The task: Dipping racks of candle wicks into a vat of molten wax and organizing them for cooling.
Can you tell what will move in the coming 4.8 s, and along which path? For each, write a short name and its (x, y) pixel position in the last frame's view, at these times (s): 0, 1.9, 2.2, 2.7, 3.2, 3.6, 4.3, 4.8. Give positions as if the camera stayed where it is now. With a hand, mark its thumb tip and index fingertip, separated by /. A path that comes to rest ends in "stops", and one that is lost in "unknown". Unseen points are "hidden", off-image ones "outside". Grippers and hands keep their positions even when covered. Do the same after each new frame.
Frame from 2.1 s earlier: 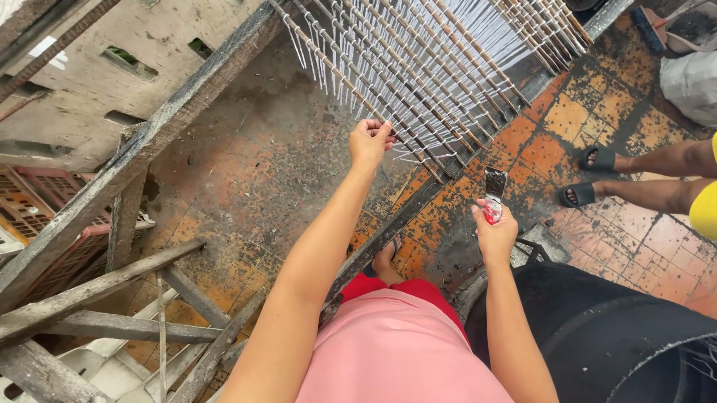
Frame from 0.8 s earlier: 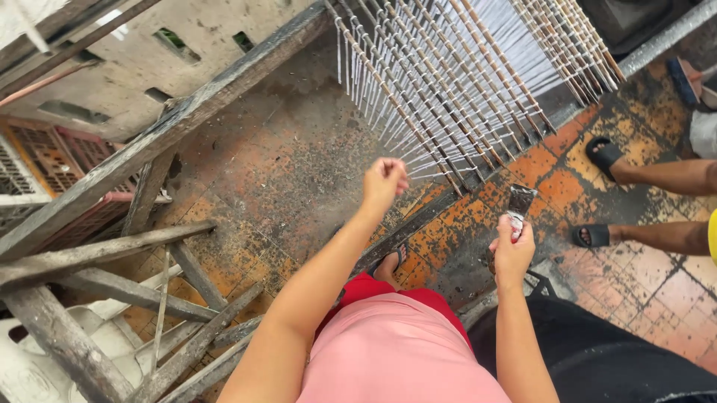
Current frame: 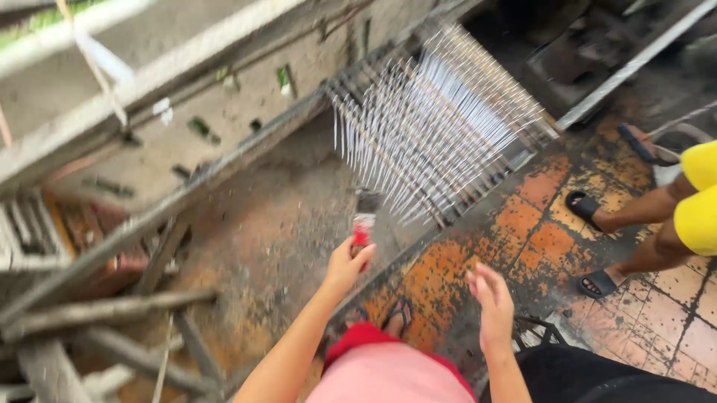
red-handled metal scraper: (362, 227) outside hidden outside outside outside stops
left hand: (373, 248)/(369, 250) outside unknown
right hand: (480, 281)/(475, 270) outside unknown

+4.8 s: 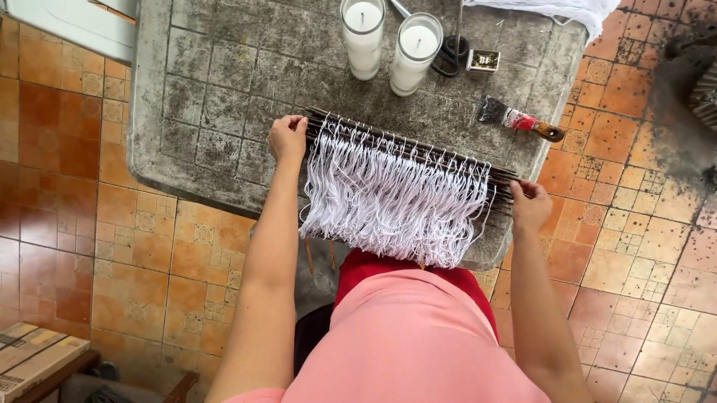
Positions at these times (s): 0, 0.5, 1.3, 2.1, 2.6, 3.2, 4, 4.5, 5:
bunch of rods with white wicks: (409, 153) (409, 154) (395, 204) (408, 164) (407, 164) (410, 151) (408, 167) stops
left hand: (306, 120)/(302, 122) (314, 113)/(302, 115) (285, 160)/(281, 161) (308, 126)/(305, 127) (305, 121)/(296, 117) (313, 108)/(312, 111) (312, 129)/(308, 134) (316, 132)/(311, 135) (316, 135)/(314, 136)
right hand: (512, 181)/(520, 181) (517, 181)/(523, 179) (517, 226)/(524, 228) (515, 196)/(519, 193) (518, 195)/(526, 193) (514, 180)/(519, 172) (516, 182)/(531, 186) (520, 188)/(516, 195) (520, 178)/(524, 187)

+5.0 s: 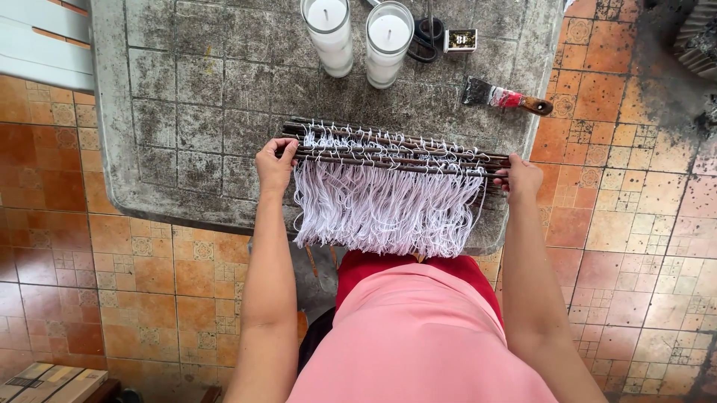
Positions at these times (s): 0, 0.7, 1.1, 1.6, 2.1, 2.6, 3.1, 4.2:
red-handled metal scraper: (506, 98) (506, 98) (506, 98) (506, 98) (506, 98) (506, 98) (506, 98) (611, 164)
bunch of rods with white wicks: (398, 163) (400, 170) (401, 171) (402, 178) (402, 179) (404, 181) (403, 191) (475, 219)
left hand: (296, 141)/(294, 142) (299, 145)/(297, 160) (306, 147)/(299, 164) (302, 156)/(303, 166) (303, 158)/(304, 167) (288, 158)/(287, 172) (284, 163)/(282, 190) (351, 196)/(340, 225)
right hand: (512, 155)/(517, 162) (529, 161)/(518, 171) (520, 166)/(510, 169) (525, 167)/(517, 178) (530, 168)/(515, 174) (535, 173)/(534, 168) (530, 180)/(527, 174) (583, 169)/(581, 176)

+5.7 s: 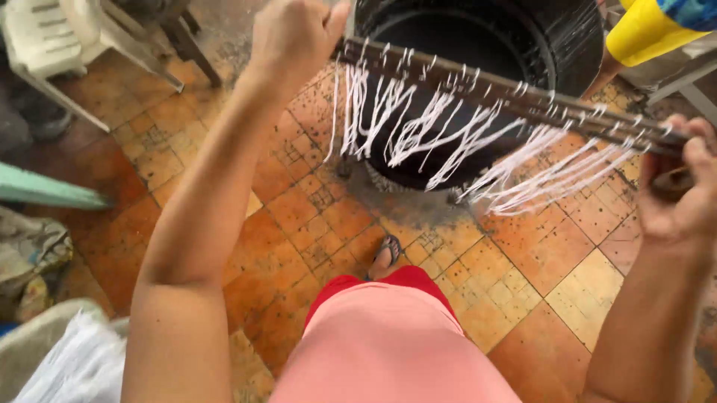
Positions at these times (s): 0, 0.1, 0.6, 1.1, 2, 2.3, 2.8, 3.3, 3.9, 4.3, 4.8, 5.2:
red-handled metal scraper: (674, 179) (707, 100) (586, 94) (527, 157) (523, 154) (529, 171) (445, 79) (435, 99) stops
bunch of rods with white wicks: (504, 94) (527, 18) (454, 57) (416, 106) (412, 105) (412, 96) (413, 101) (409, 103) (407, 101) stops
single rod with white wicks: hidden hidden hidden hidden hidden hidden (417, 88) (419, 78) (419, 70) (474, 3) outside (429, 85)
left hand: (343, 8)/(320, 45) outside outside (358, 15)/(351, 19) (350, 16)/(346, 18) (345, 4)/(340, 4) (405, 80)/(408, 77) (426, 80)/(425, 79) (415, 68)/(414, 70) (465, 1)/outside outside (423, 83)/(423, 78)
right hand: (685, 141)/(692, 127) outside (555, 103)/(558, 98) (504, 152)/(506, 152) (499, 151)/(501, 150) (509, 163)/(511, 168) (418, 83)/(435, 69) (413, 103)/(433, 82) (416, 96)/(431, 77) (422, 86)/(430, 74) (427, 83)/(440, 66) (428, 84)/(440, 68)

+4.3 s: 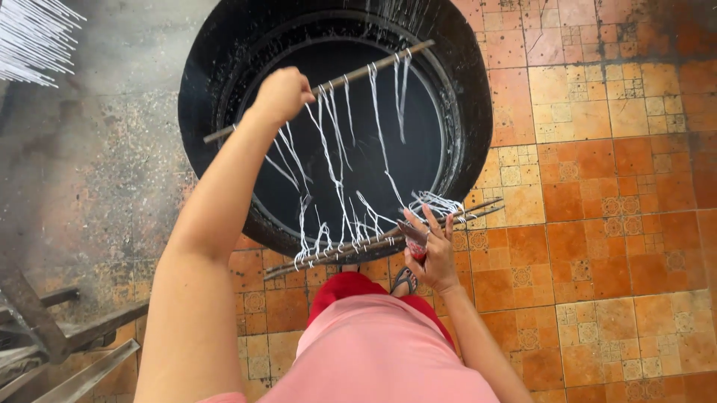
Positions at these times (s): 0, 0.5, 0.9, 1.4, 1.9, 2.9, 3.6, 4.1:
red-handled metal scraper: (416, 244) (415, 238) (415, 233) (440, 237) (490, 254) (423, 198) (388, 185) (393, 186)
single rod with white wicks: (322, 90) (290, 13) (343, 159) (338, 134) (345, 113) (345, 121) (348, 124) (348, 110)
left hand: (312, 97)/(306, 94) (295, 22)/(284, 16) (336, 164)/(332, 159) (330, 141)/(326, 135) (334, 120)/(329, 118) (335, 126)/(329, 127) (336, 128)/(332, 130) (336, 115)/(330, 117)
right hand: (405, 247)/(397, 227) (407, 240)/(398, 215) (404, 235)/(395, 210) (420, 235)/(412, 214) (466, 239)/(458, 236) (411, 214)/(417, 200) (388, 200)/(391, 180) (392, 200)/(395, 179)

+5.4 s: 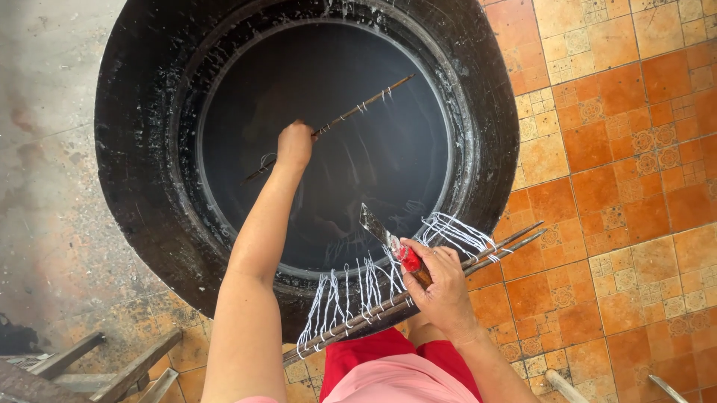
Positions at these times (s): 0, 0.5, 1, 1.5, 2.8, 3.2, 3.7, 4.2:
red-handled metal scraper: (401, 251) (400, 250) (475, 228) (386, 133) (465, 185) (465, 191) (468, 180) (472, 184)
single rod with white wicks: (329, 127) (330, 126) (324, 136) (291, 189) (288, 258) (295, 259) (290, 250) (288, 271)
left hand: (314, 138)/(310, 141) (316, 137)/(311, 140) (311, 147)/(305, 143) (282, 196)/(263, 195) (321, 254)/(297, 234) (365, 236)/(357, 225) (286, 281)/(272, 259) (319, 285)/(310, 275)
right hand: (402, 269)/(403, 241) (401, 267)/(402, 240) (445, 234)/(449, 225) (412, 161)/(419, 130) (507, 223)/(503, 206) (502, 223)/(501, 211) (493, 213)/(490, 196) (496, 217)/(493, 196)

